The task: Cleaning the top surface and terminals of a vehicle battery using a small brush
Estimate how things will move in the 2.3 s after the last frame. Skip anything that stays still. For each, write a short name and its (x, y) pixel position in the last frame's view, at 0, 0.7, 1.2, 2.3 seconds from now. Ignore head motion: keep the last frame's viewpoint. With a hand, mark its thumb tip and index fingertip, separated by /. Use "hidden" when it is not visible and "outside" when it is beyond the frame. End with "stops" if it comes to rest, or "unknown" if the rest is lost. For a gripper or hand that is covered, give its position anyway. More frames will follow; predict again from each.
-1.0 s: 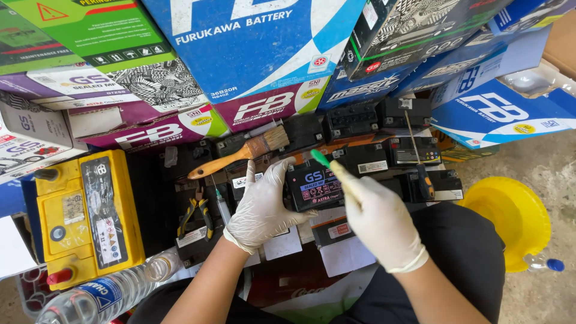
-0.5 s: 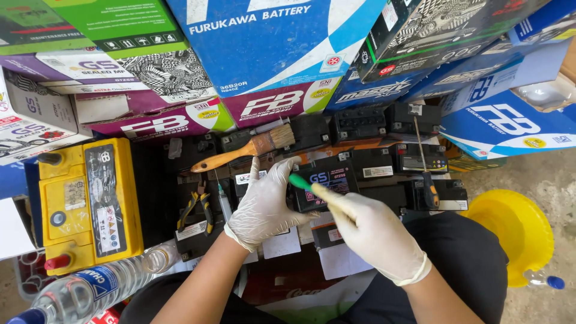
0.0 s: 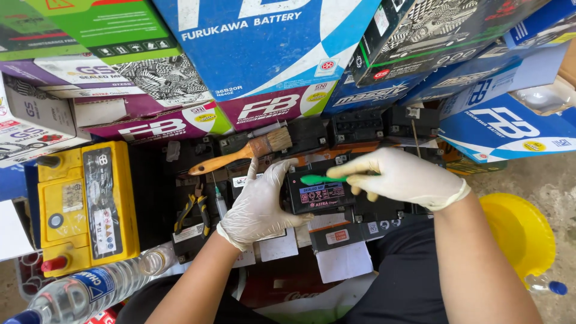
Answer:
green toothbrush: (335, 178) (364, 188) (368, 188) (364, 173)
right hand: (353, 183)/(326, 176) (383, 189)/(357, 186) (386, 189)/(361, 188) (372, 173)/(365, 175)

